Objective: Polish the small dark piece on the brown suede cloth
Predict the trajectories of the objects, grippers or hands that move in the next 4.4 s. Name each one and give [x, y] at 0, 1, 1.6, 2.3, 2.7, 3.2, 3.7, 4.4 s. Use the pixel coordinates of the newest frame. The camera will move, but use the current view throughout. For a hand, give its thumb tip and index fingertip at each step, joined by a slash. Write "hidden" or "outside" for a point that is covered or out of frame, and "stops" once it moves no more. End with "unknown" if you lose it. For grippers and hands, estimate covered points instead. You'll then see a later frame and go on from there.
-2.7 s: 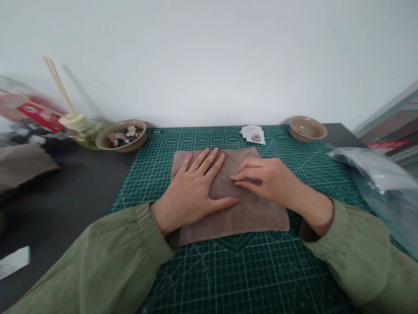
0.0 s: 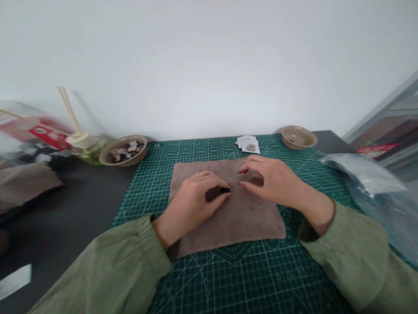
right hand: [243, 182]/[241, 176] [233, 190]/[231, 189] stops

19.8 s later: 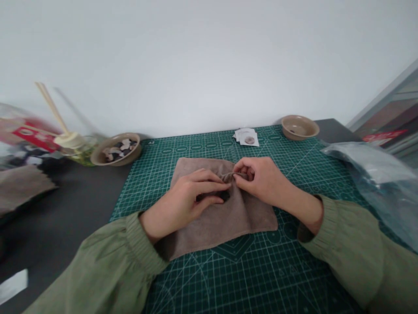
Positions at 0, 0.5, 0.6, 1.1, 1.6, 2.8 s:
small dark stone piece: [223, 195] [221, 186] [222, 188] [219, 191] [220, 192] [220, 186]
left hand: [223, 198]/[233, 191] [221, 194]/[227, 182] [220, 193]/[227, 184] [219, 198]/[221, 189] [221, 196]/[221, 193] [217, 192]/[226, 181]
right hand: [236, 178]/[234, 177] [235, 180]/[234, 180] [235, 181]/[233, 180] [231, 189]/[225, 187] [228, 193]/[223, 191] [236, 185]/[233, 183]

